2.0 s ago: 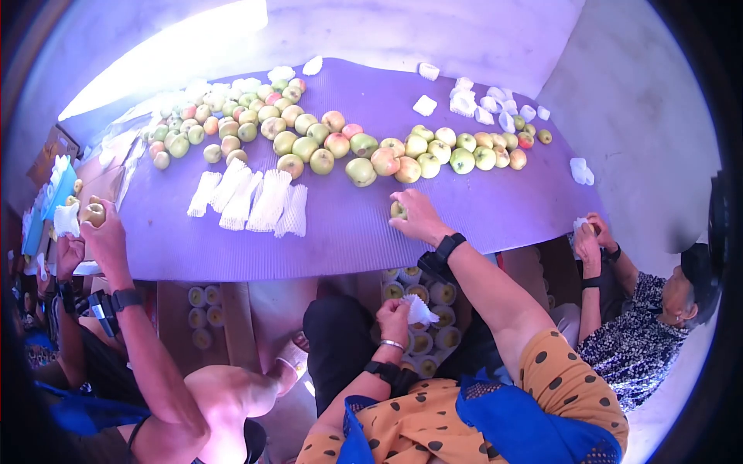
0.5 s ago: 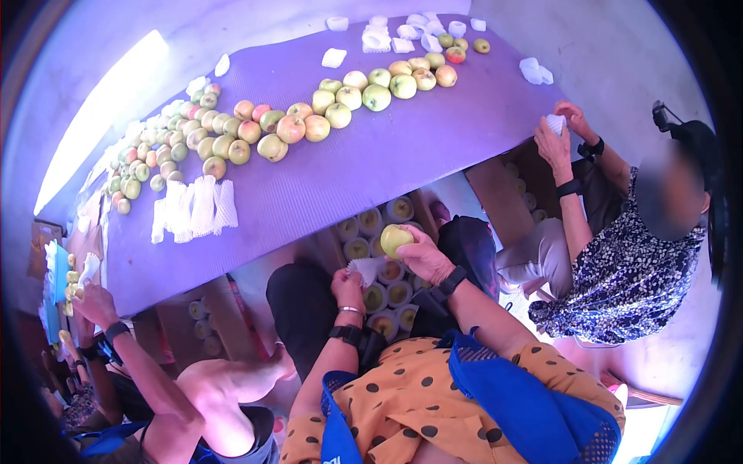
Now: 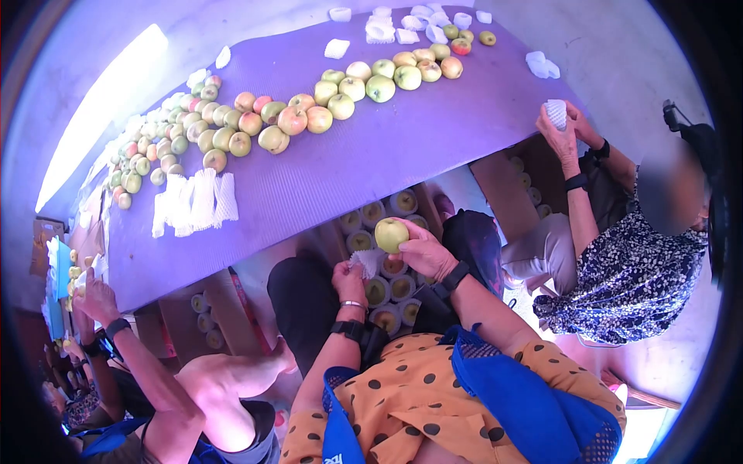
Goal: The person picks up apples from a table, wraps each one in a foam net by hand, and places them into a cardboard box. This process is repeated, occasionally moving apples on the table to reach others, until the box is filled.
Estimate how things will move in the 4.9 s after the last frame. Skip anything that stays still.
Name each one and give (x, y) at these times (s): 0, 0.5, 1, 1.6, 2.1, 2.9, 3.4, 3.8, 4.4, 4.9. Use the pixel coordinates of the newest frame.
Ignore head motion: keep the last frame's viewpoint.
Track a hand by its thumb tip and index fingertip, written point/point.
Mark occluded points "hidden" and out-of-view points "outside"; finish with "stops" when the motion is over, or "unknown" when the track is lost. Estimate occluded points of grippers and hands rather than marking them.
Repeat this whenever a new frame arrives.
yellow-green apple: (391, 234) (387, 266) (382, 273) (386, 263) (386, 258) (377, 259) (371, 268) (370, 275) (371, 278) (377, 278)
white foam net sleeve: (368, 262) (360, 260) (362, 260) (373, 255) (379, 252) (376, 247) (374, 257) (378, 266) (382, 270) (385, 270)
left hand: (359, 263)/(354, 261) (357, 259)/(350, 261) (362, 260)/(353, 262) (370, 261)/(366, 258) (378, 267)/(373, 265) (376, 265)/(363, 251) (371, 274)/(357, 261) (374, 277)/(358, 264) unknown
right hand: (402, 246)/(390, 221) (398, 277)/(377, 255) (392, 276)/(373, 264) (387, 273)/(381, 254) (385, 268)/(387, 242) (392, 250)/(391, 244) (388, 268)/(387, 257) (399, 255)/(407, 241) (402, 260)/(405, 263) (397, 265)/(399, 256)

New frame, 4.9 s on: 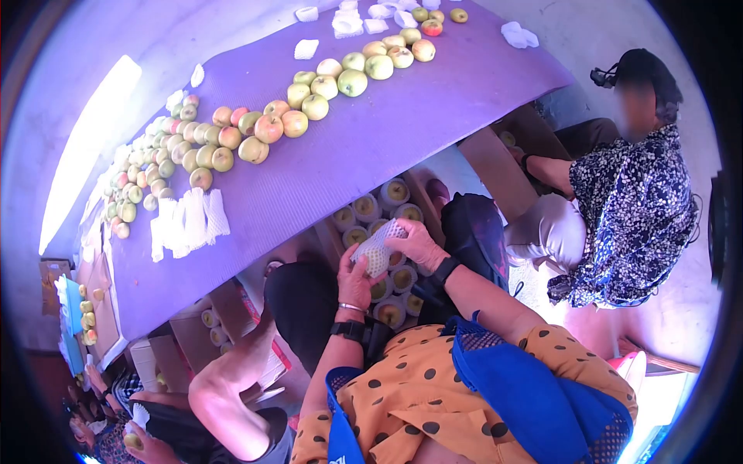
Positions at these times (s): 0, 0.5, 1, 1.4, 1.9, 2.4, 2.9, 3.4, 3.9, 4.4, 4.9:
yellow-green apple: (369, 259) (369, 258) (360, 252) (363, 252) (380, 257) (371, 247) (357, 254) (377, 274) (418, 212) (411, 271) (407, 279)
white foam net sleeve: (376, 249) (370, 251) (359, 249) (362, 253) (379, 260) (371, 253) (357, 258) (375, 276) (416, 213) (410, 273) (406, 280)
left hand: (364, 257)/(358, 245) (372, 261)/(362, 247) (351, 257)/(354, 242) (347, 258)/(353, 240) (368, 259)/(371, 243) (355, 256)/(357, 238) (341, 257)/(352, 241) (350, 256)/(371, 251) (331, 261)/(354, 264) (336, 257)/(358, 260) (341, 256)/(363, 259)
right hand: (387, 242)/(387, 234) (381, 250)/(373, 238) (368, 272)/(366, 266) (387, 247)/(390, 231) (386, 238)/(385, 234) (388, 233)/(384, 238) (378, 256)/(380, 248) (394, 264)/(379, 241) (420, 213)/(419, 196) (409, 276)/(403, 257) (404, 284)/(397, 264)

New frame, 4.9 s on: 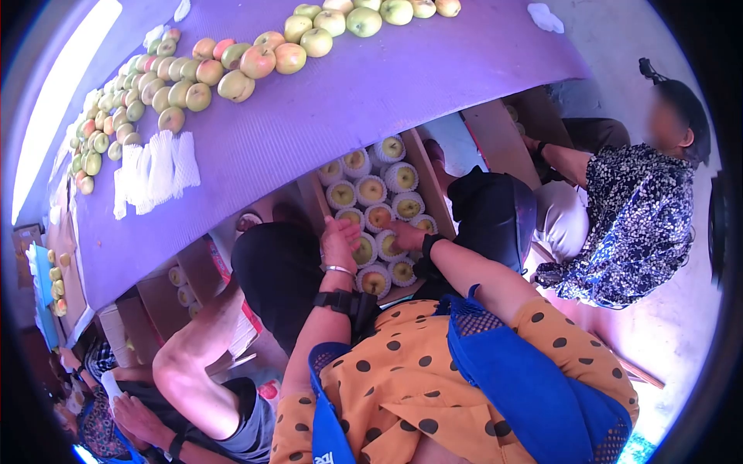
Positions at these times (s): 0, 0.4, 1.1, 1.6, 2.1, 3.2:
yellow-green apple: (392, 244) (393, 246) (389, 242) (388, 242) (384, 246) (377, 212)
white foam net sleeve: (391, 245) (392, 247) (388, 243) (387, 243) (383, 247) (377, 213)
left hand: (326, 215)/(349, 220) (326, 216)/(347, 222) (323, 216)/(343, 221) (360, 237)/(366, 225) (363, 244)/(366, 240) (370, 215)/(368, 207)
right hand: (390, 250)/(383, 226) (399, 248)/(383, 231) (398, 246)/(385, 230) (394, 248)/(379, 227) (389, 242)/(373, 235) (383, 171)/(383, 163)

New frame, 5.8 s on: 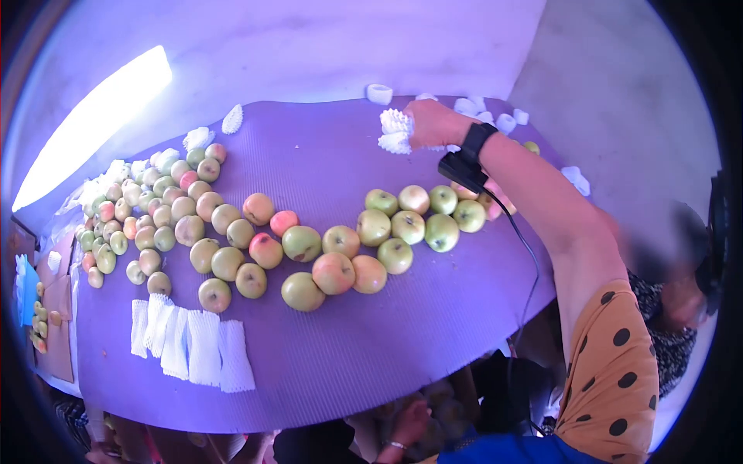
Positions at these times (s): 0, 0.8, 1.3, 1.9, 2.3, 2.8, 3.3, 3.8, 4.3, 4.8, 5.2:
white foam net sleeve: (397, 123) (508, 269) (504, 266) outside (448, 457) (438, 444) (458, 426) (424, 445) (425, 442) (430, 444) hidden
bunch of white foam nets: (395, 140) (481, 270) (466, 282) (456, 274) stops
left hand: (430, 411)/(427, 405) (440, 412)/(436, 408) (432, 410)/(429, 407) (418, 428)/(422, 429) (430, 438)/(431, 428) (418, 429)/(414, 425) (436, 429)/(429, 433) (411, 418)/(408, 406) (414, 423)/(402, 409) (421, 422)/(419, 419) (425, 440)/(429, 450)
right hand: (414, 144)/(415, 127) (494, 278)/(496, 253) (484, 273)/(506, 245) (505, 427)/(475, 436) (445, 432)/(433, 424) (433, 432)/(431, 425) (453, 400)/(455, 394) (432, 440)/(426, 430) (420, 446)/(412, 438) (415, 444)/(411, 437) (403, 438)/(407, 436)

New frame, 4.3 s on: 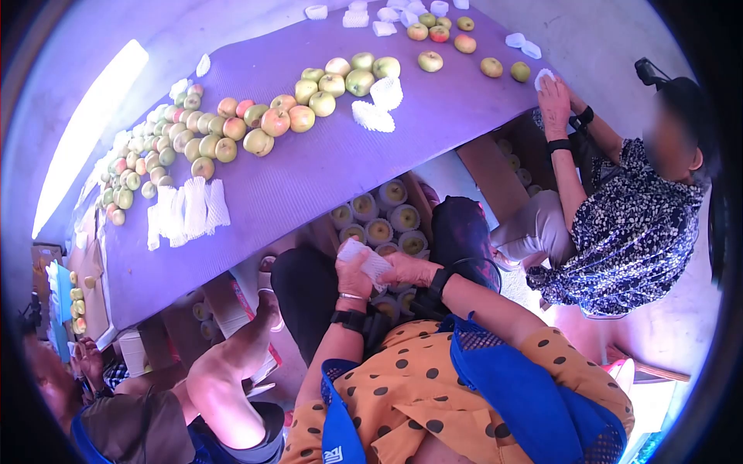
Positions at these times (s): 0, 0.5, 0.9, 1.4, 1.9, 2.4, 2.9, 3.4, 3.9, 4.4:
red-blushed yellow apple: (275, 122) (275, 122) (275, 122) (275, 122) (275, 122) (275, 122) (275, 122) (275, 122) (269, 120) (351, 197)
white foam net sleeve: (366, 261) (370, 263) hidden hidden hidden (378, 251) (367, 235) (362, 237) (355, 236) (362, 241)
left hand: (367, 253)/(355, 240) (367, 246)/(366, 245) (355, 248)/(367, 267) (380, 257)/(385, 282) (368, 255)/(375, 278) (365, 253)/(365, 241) (348, 243)/(347, 245) (347, 240)/(348, 242) (342, 239)/(343, 242) (349, 242)/(350, 245)
right hand: (379, 282)/(374, 277) (378, 285)/(377, 280) (367, 279)/(371, 277) (361, 291)/(367, 289) (370, 276)/(371, 273) (374, 260)/(373, 255) (379, 212)/(386, 190) (286, 143)/(267, 124) (270, 125)/(264, 119) (356, 199)/(344, 186)

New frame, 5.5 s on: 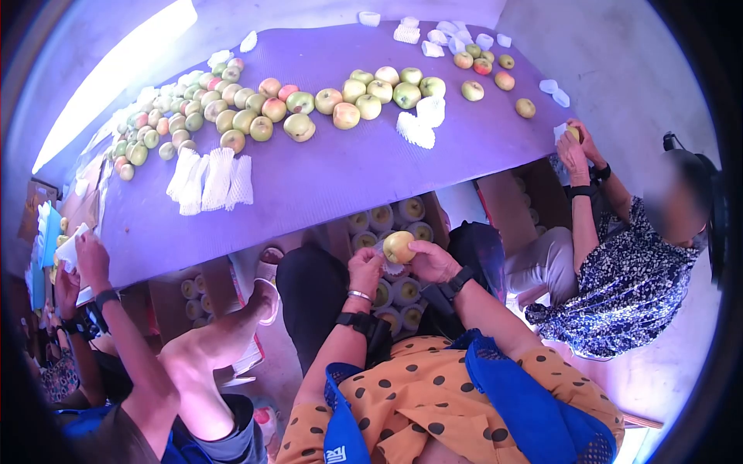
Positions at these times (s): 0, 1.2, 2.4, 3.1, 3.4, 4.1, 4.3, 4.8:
red-blushed yellow apple: (398, 247) (388, 256) (393, 255) (390, 260) (390, 263) (379, 257) stops
left hand: (382, 253)/(380, 254) (386, 255)/(376, 245) (377, 256)/(376, 252) (387, 258)/(379, 247) (395, 264)/(383, 249) (382, 255)/(371, 244) (377, 253)/(369, 246) (375, 250)/(372, 243)
right hand: (412, 245)/(392, 245) (392, 270)/(391, 238) (398, 259)/(394, 236) (399, 253)/(393, 243) (402, 251)/(396, 247) (398, 260)/(392, 248) (413, 239)/(416, 227) (407, 242)/(412, 239)

